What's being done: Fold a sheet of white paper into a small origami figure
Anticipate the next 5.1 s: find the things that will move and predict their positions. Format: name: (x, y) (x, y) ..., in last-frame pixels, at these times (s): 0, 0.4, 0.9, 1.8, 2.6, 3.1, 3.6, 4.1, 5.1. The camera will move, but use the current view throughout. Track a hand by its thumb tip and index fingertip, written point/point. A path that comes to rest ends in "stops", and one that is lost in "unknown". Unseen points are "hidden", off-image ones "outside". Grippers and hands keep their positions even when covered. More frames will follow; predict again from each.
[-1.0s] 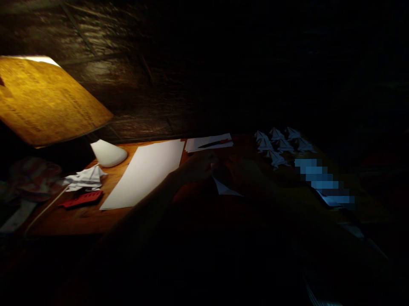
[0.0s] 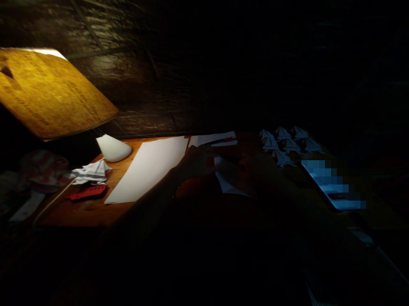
left hand: (218, 168)/(219, 156) (217, 169)/(217, 157) (216, 169)/(214, 156) (217, 170)/(230, 164) (217, 170)/(226, 164) (216, 170)/(224, 166) (217, 168)/(221, 160) (216, 167)/(215, 158) (217, 168)/(213, 160)
right hand: (239, 167)/(243, 169) (245, 170)/(246, 171) (246, 170)/(246, 173) (240, 167)/(236, 167) (231, 174)/(225, 167) (232, 174)/(228, 161) (231, 169)/(230, 163) (237, 165)/(240, 166) (236, 170)/(238, 167)

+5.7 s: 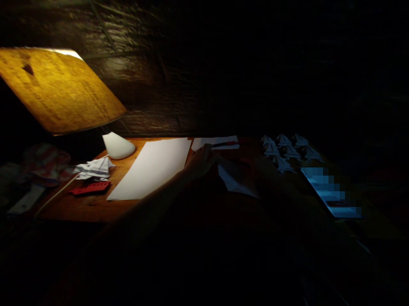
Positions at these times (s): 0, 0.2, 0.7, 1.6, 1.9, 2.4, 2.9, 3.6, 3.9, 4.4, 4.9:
partly folded white origami paper: (236, 178) (234, 171) (224, 179) (227, 181) (228, 183) (235, 185) (235, 187) (240, 189) (241, 189) (243, 192) (243, 193)
right hand: (241, 165)/(239, 166) (244, 158)/(242, 160) (235, 162)/(235, 165) (245, 160)/(240, 157) (241, 165)/(238, 158) (247, 160)/(238, 159) (247, 160)/(238, 159) (248, 159)/(242, 158) (250, 158)/(243, 158) (244, 164)/(242, 158) (244, 164)/(244, 158)

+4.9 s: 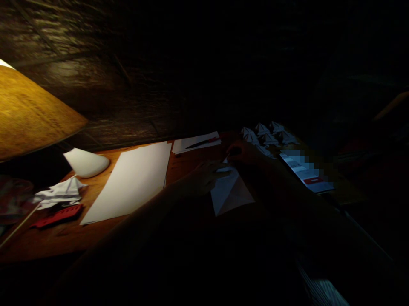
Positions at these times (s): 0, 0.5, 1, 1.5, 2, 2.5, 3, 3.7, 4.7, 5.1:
right hand: (228, 159)/(227, 153) (227, 159)/(226, 152) (228, 159)/(226, 153) (229, 155)/(227, 151) (228, 153)/(226, 153) (236, 153)/(227, 156) (232, 160)/(227, 162) (233, 167)/(225, 158) (232, 174)/(225, 158) (231, 171)/(225, 158)

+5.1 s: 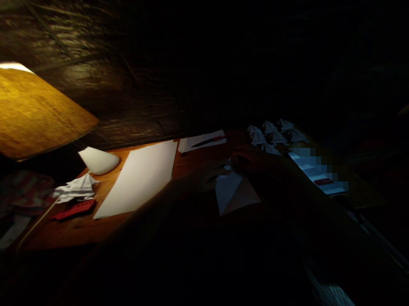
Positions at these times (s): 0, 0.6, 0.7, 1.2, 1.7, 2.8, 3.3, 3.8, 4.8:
left hand: (215, 181)/(234, 174) (218, 182)/(229, 175) (217, 182)/(227, 177) (224, 174)/(226, 176) (225, 176)/(231, 171) (223, 175)/(229, 171) (222, 176)/(230, 172) (221, 176)/(229, 173) (207, 175)/(217, 183)

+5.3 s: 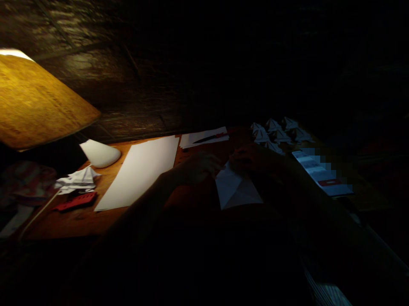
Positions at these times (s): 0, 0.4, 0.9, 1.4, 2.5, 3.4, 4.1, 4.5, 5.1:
left hand: (207, 173)/(215, 181) (221, 169)/(226, 171) (223, 170)/(227, 167) (223, 170)/(226, 170) (221, 170)/(233, 163) (220, 170)/(227, 168) (213, 171)/(216, 179) (213, 173)/(216, 181) (209, 174)/(212, 182)

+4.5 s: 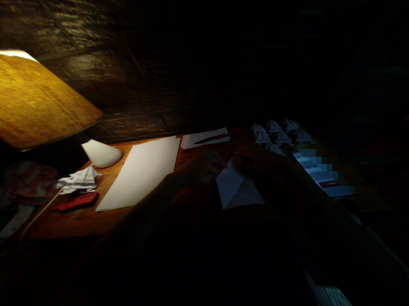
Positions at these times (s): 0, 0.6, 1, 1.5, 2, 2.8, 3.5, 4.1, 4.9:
left hand: (214, 174)/(217, 181) (210, 175)/(213, 182) (210, 175)/(213, 182) (209, 174)/(213, 182) (216, 172)/(227, 173) (227, 169)/(228, 168) (229, 178)/(217, 180) (228, 178)/(218, 181) (231, 180)/(229, 158)
right hand: (241, 167)/(232, 154) (241, 166)/(231, 157) (240, 167)/(233, 154) (240, 168)/(234, 151) (239, 168)/(232, 152) (240, 167)/(232, 153) (239, 168)/(233, 151) (239, 168)/(233, 151) (244, 155)/(231, 142)

